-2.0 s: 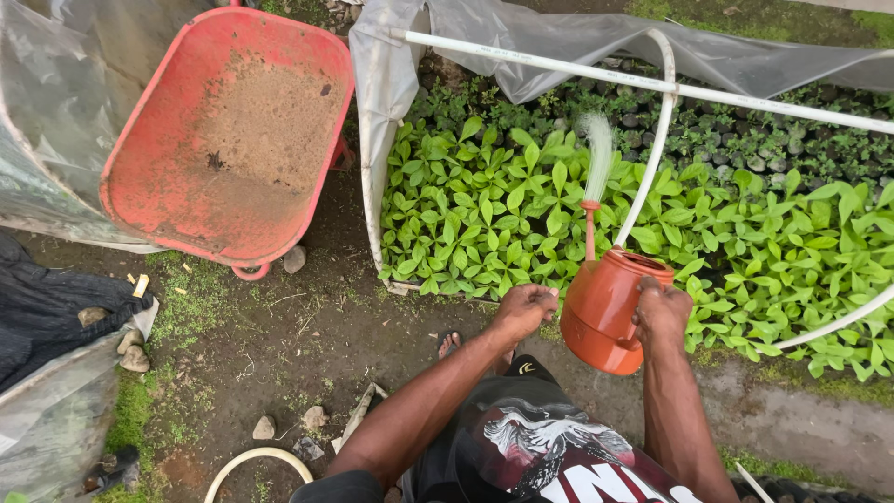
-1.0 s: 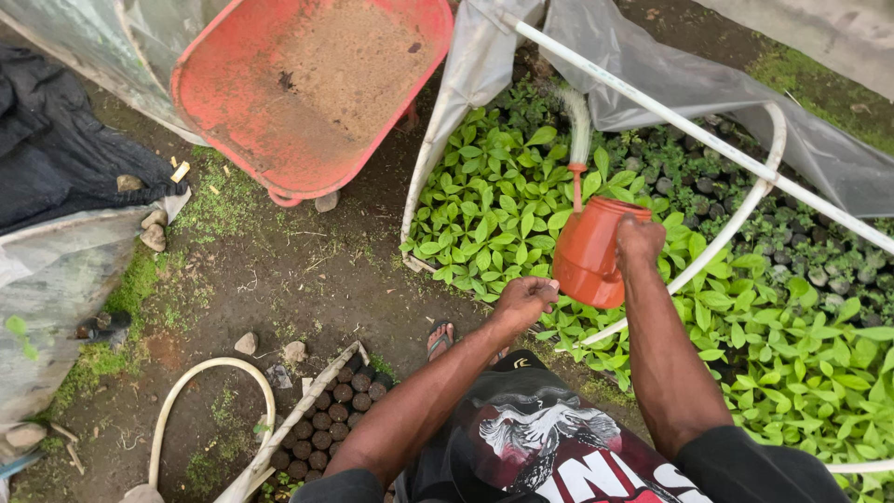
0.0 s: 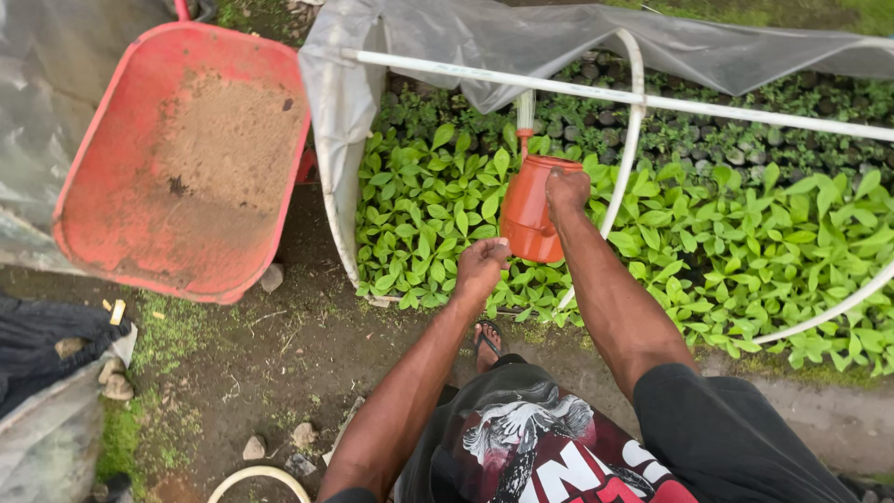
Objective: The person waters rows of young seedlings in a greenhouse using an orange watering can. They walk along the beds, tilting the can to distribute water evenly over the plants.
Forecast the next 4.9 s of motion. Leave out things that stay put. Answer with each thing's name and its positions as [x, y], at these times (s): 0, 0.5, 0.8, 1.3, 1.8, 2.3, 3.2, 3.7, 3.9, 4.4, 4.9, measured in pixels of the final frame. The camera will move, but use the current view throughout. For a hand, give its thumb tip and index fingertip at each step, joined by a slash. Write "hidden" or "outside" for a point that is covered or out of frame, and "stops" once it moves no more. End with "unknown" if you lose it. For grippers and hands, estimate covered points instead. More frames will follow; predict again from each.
orange watering can: [538, 210] [564, 225] [565, 232] [552, 252] [576, 287] [586, 309] [605, 367] [580, 343] [571, 317] [566, 276] [635, 358]
left hand: [504, 248]/[504, 243] [506, 250]/[505, 244] [504, 252]/[503, 248] [494, 254]/[494, 249] [511, 259]/[511, 255] [513, 262]/[513, 262] [521, 289]/[522, 293] [514, 294]/[515, 295] [510, 293]/[510, 297] [506, 296]/[508, 300] [552, 305]/[553, 309]
right hand: [555, 167]/[558, 184] [582, 184]/[583, 199] [578, 195]/[583, 210] [569, 212]/[576, 229] [592, 251]/[596, 266] [616, 280]/[613, 295] [641, 346]/[641, 346] [604, 313]/[603, 317] [592, 284]/[594, 289] [583, 242]/[589, 254] [660, 321]/[658, 340]

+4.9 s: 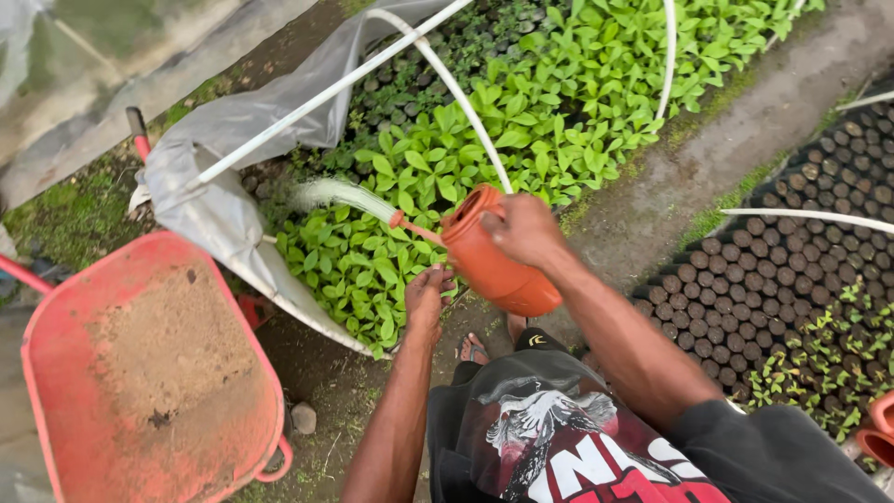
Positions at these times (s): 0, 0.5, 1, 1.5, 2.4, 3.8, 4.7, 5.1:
orange watering can: [497, 256] [653, 170] [692, 101] [710, 53] outside outside outside outside
left hand: [440, 267]/[447, 269] [525, 223]/[531, 228] [572, 171]/[575, 176] [622, 118]/[622, 125] [760, 54]/[758, 61] outside/[771, 2] [781, 0]/[774, 14] [767, 24]/[761, 36]
right hand: [488, 217]/[502, 230] [666, 115]/[680, 131] [705, 38]/[719, 64] outside outside outside outside outside

